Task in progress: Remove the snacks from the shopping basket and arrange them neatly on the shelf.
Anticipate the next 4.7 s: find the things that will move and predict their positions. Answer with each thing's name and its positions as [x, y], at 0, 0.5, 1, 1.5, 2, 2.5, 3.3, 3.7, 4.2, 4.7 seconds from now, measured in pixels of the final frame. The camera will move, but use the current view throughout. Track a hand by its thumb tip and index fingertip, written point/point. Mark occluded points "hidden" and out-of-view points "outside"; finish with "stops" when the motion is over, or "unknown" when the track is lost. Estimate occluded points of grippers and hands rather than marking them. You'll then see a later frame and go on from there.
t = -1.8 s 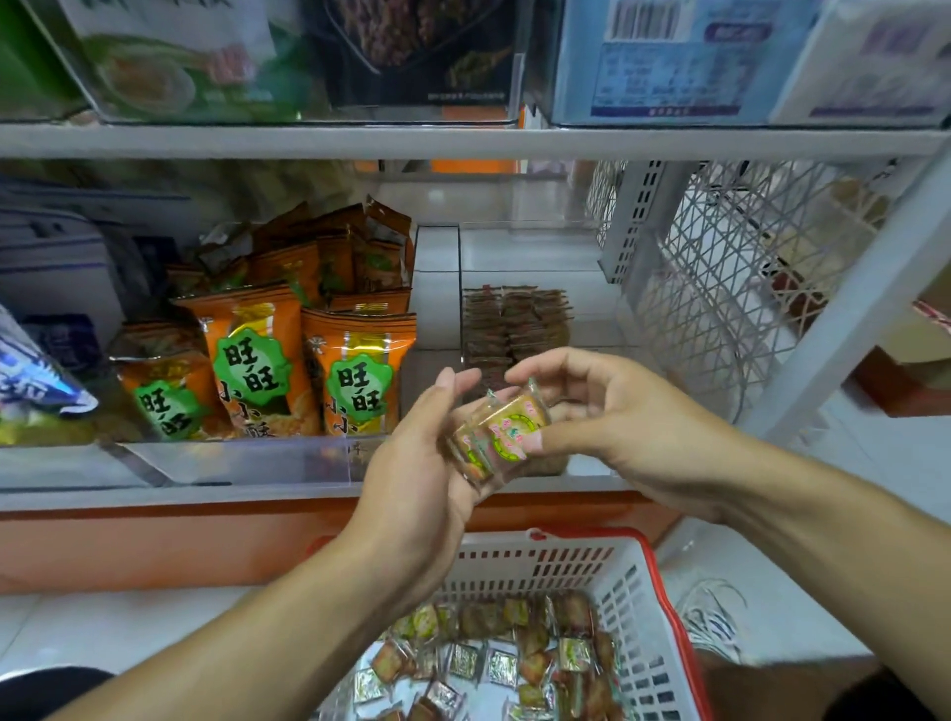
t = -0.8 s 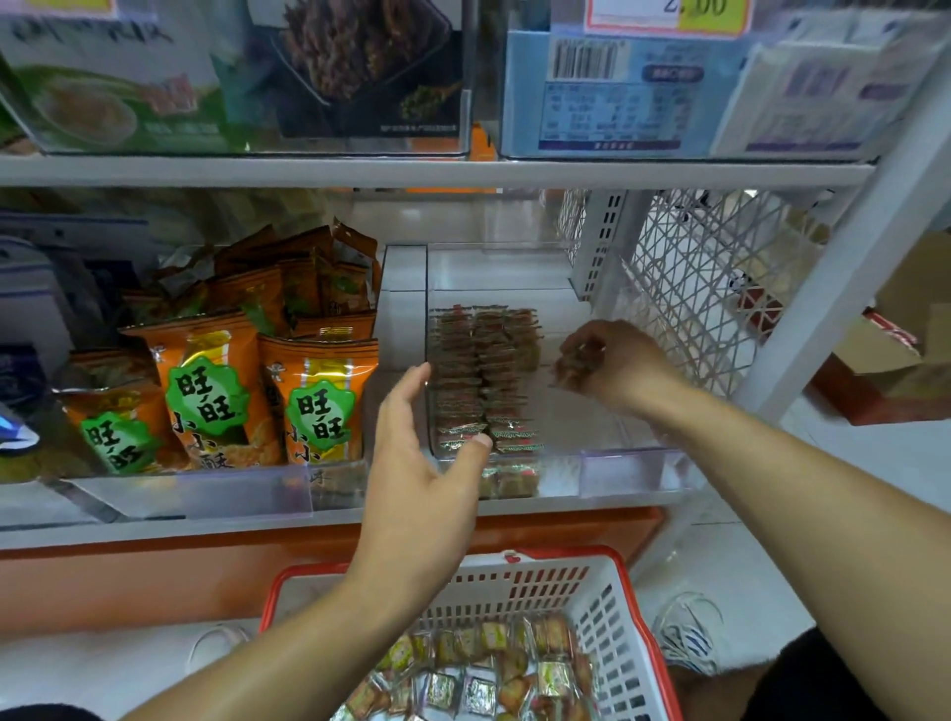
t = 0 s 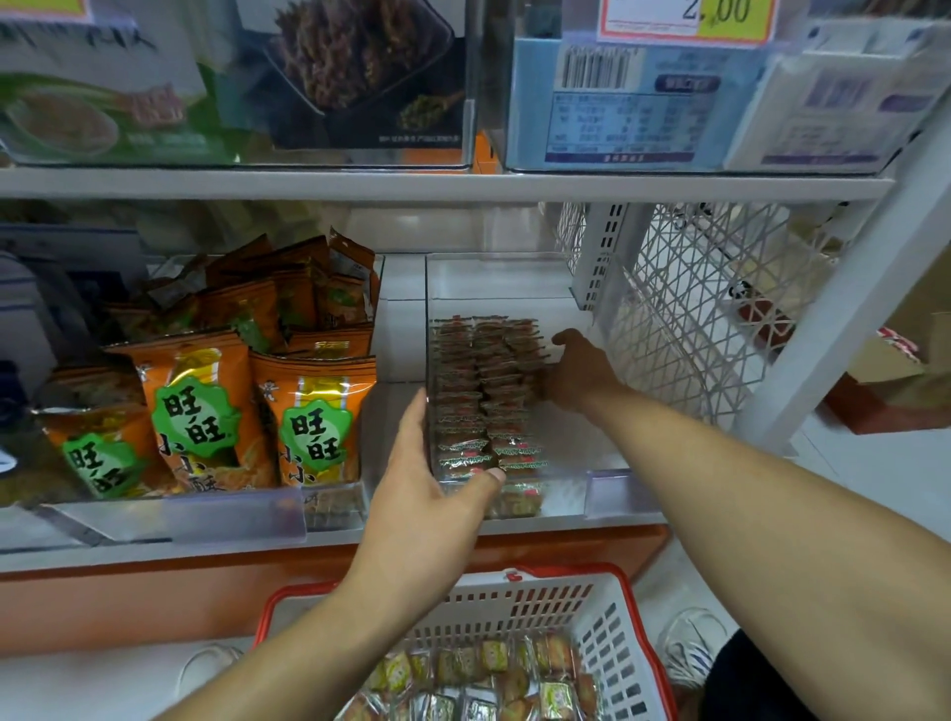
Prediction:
bunch of yellow-label wrapped biscuits: hidden hidden hidden outside outside outside [490, 544] [488, 482] [509, 431] [517, 422]
few clear-wrapped biscuits: hidden hidden hidden hidden hidden outside [378, 628] [423, 592] [414, 611] [409, 613]
left hand: [499, 461]/[432, 371] [474, 492]/[439, 419] outside outside outside outside [430, 511]/[438, 576] [439, 441]/[499, 502] [475, 522]/[493, 510] [469, 521]/[485, 524]
right hand: [544, 382]/[552, 342] [558, 318]/[534, 294] outside outside outside outside [478, 601]/[445, 458] [475, 524]/[464, 422] [497, 439]/[460, 446] [521, 436]/[498, 398]

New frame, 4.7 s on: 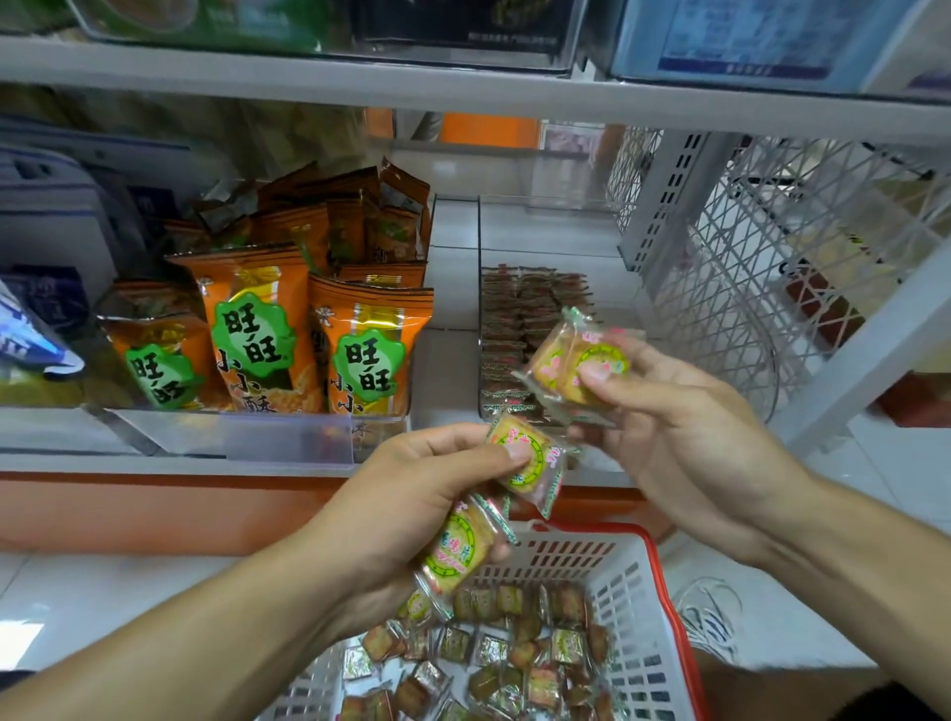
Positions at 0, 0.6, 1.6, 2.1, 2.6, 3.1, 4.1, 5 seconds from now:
bunch of yellow-label wrapped biscuits: [580, 367] [527, 419] [543, 385] [607, 350] [588, 366] hidden hidden hidden
few clear-wrapped biscuits: [464, 541] [466, 523] [483, 520] [517, 496] [519, 499] [478, 453] [515, 401] [630, 350]
left hand: [529, 459]/[541, 465] [477, 378]/[514, 408] [511, 415]/[526, 390] [540, 413]/[469, 340] [546, 419]/[492, 350] [431, 363]/[448, 337] [480, 356]/[513, 355] [501, 383]/[486, 350]
right hand: [587, 380]/[558, 342] [533, 442]/[499, 417] [561, 396]/[516, 393] [599, 371]/[602, 363] [577, 362]/[594, 312] [485, 385]/[514, 367] [536, 419]/[538, 394] [613, 372]/[627, 335]

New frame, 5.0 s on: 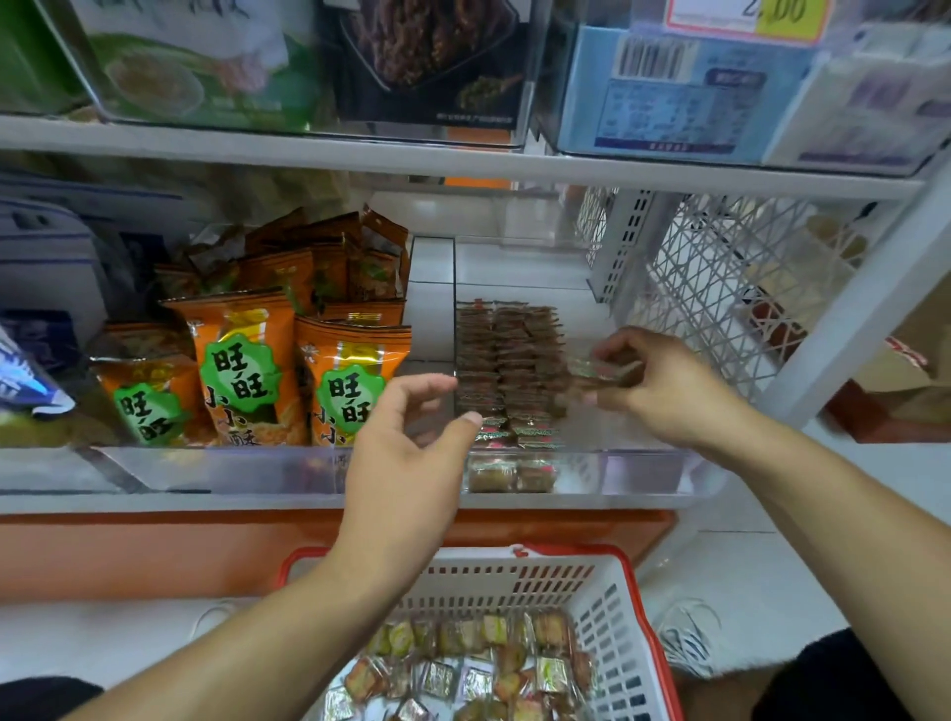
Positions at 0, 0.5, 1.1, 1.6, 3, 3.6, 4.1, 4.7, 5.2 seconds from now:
few clear-wrapped biscuits: [594, 378] [574, 403] [567, 409] [561, 414] [561, 414] [561, 414] [561, 414] hidden hidden
handful of wrapped square biscuits: hidden hidden hidden hidden outside [502, 515] [511, 508] [528, 461] [542, 447]
bunch of orange wrapped biscuits: hidden hidden hidden hidden outside [476, 558] [485, 552] [481, 517] [455, 485]
left hand: [474, 411]/[460, 382] [512, 442]/[480, 380] [475, 553]/[461, 524] outside outside [468, 524]/[502, 531] [527, 485]/[533, 496] [501, 445]/[524, 464] [488, 458]/[492, 447]
right hand: [580, 399]/[591, 364] [563, 430]/[571, 389] [528, 382]/[531, 376] outside outside [518, 566]/[472, 513] [509, 544]/[480, 497] [514, 450]/[501, 435] [539, 418]/[503, 434]

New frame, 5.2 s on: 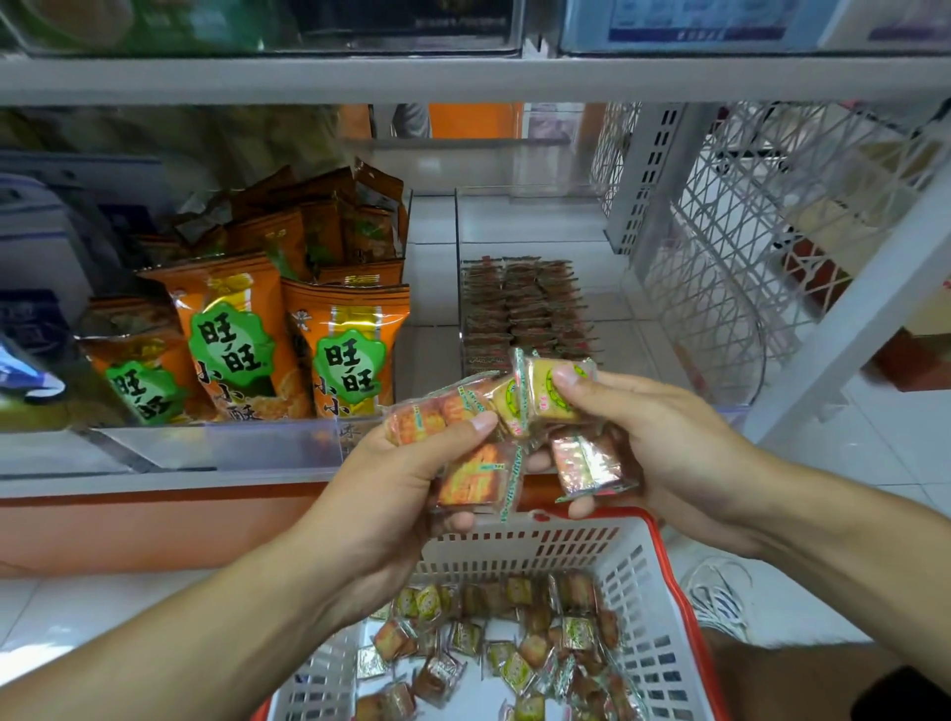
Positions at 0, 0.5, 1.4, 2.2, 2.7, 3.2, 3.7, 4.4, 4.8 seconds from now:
handful of wrapped square biscuits: [557, 409] [545, 400] [553, 357] [540, 416] [537, 396] [569, 482] [545, 514] [650, 338] [605, 381]
bunch of orange wrapped biscuits: [464, 453] [474, 461] [463, 468] [469, 481] [470, 482] [485, 518] [492, 527] [485, 452] [496, 452]
left hand: [498, 423]/[502, 411] [493, 414]/[514, 427] [500, 418]/[504, 432] [509, 429]/[510, 440] [511, 435]/[503, 453] [538, 483]/[510, 474] [545, 461]/[532, 495] [511, 431]/[508, 443] [517, 424]/[510, 438]
right hand: [553, 377]/[514, 396] [555, 350]/[529, 381] [564, 387]/[535, 301] [546, 472]/[545, 388] [577, 414]/[541, 393] [589, 498]/[564, 468] [561, 520]/[530, 458] [636, 374]/[636, 309] [610, 409]/[596, 366]

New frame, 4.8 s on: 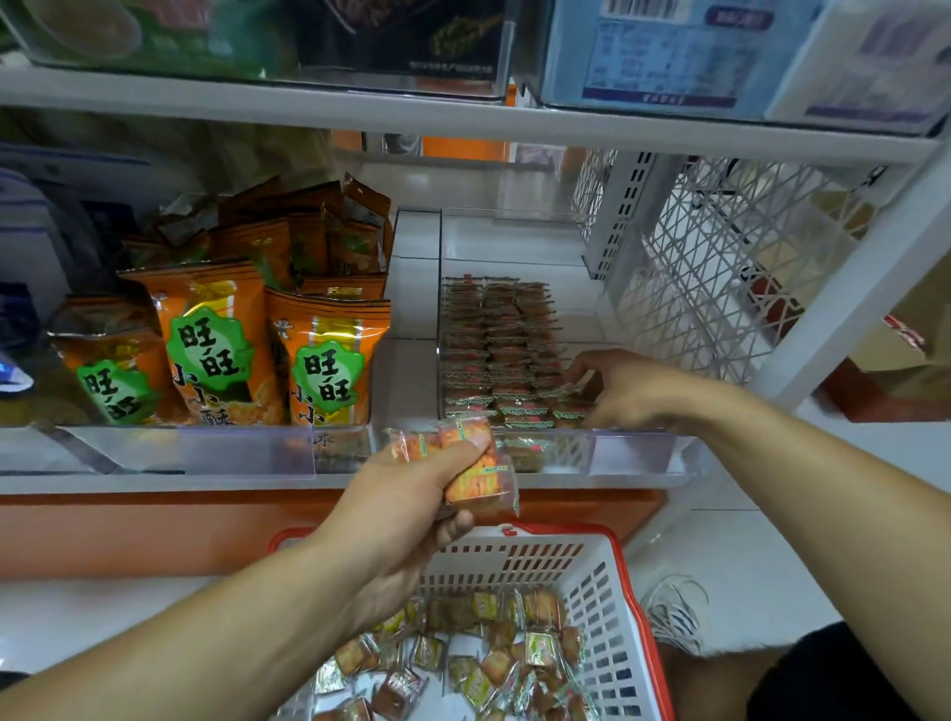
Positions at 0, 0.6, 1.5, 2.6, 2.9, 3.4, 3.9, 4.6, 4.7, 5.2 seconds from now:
handful of wrapped square biscuits: [572, 401] [558, 415] stops
bunch of orange wrapped biscuits: [467, 465] [473, 466] [459, 450] [471, 447] [463, 447] [460, 510] [471, 432] [486, 397] [486, 399] [574, 320]
yellow-label biscuit packet: hidden hidden [517, 392] [566, 453] stops
left hand: [488, 439]/[481, 452] [488, 435]/[490, 449] [489, 434]/[476, 416] [488, 422]/[451, 398] [473, 418]/[446, 401] [419, 402]/[512, 446] [449, 424]/[473, 421] [424, 402]/[438, 392] [426, 400]/[440, 392] [473, 378]/[452, 336]
right hand: [578, 428]/[567, 386] [518, 410]/[536, 387] [548, 415]/[534, 402] [591, 427]/[594, 420] [519, 398]/[513, 386] [482, 524]/[431, 448] [527, 408]/[484, 373] [524, 407]/[528, 375] [522, 418]/[519, 371] [555, 334]/[562, 300]

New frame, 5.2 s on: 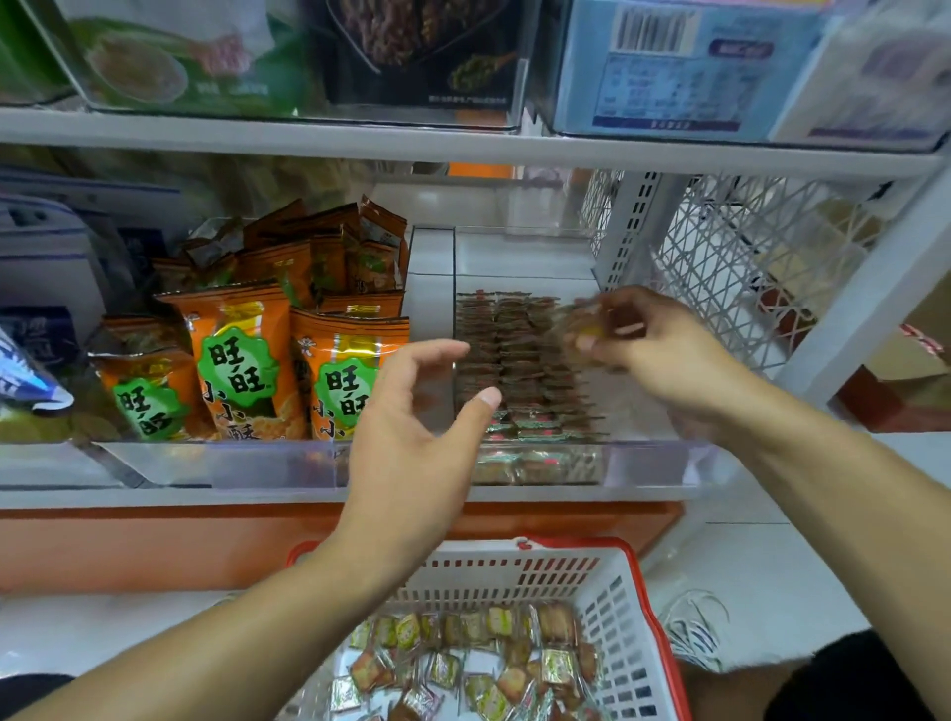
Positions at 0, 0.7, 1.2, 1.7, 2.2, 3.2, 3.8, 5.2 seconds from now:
bunch of orange wrapped biscuits: [588, 333] [581, 317] [578, 313] [571, 317] stops
handful of clear-wrapped biscuits: hidden hidden hidden hidden [451, 625] [446, 664] [511, 512] [500, 428]
left hand: [491, 391]/[470, 351] [538, 415]/[494, 320] [528, 426]/[493, 330] [402, 642]/[414, 608] [397, 668]/[408, 643] [427, 692]/[422, 685] [479, 536]/[522, 512] [509, 457]/[506, 414]
right hand: [569, 347]/[576, 314] [579, 318]/[602, 294] [581, 313]/[600, 295] [491, 549]/[469, 558] [484, 655]/[473, 596] [468, 656]/[465, 625] [494, 471]/[466, 512] [549, 438]/[505, 411]

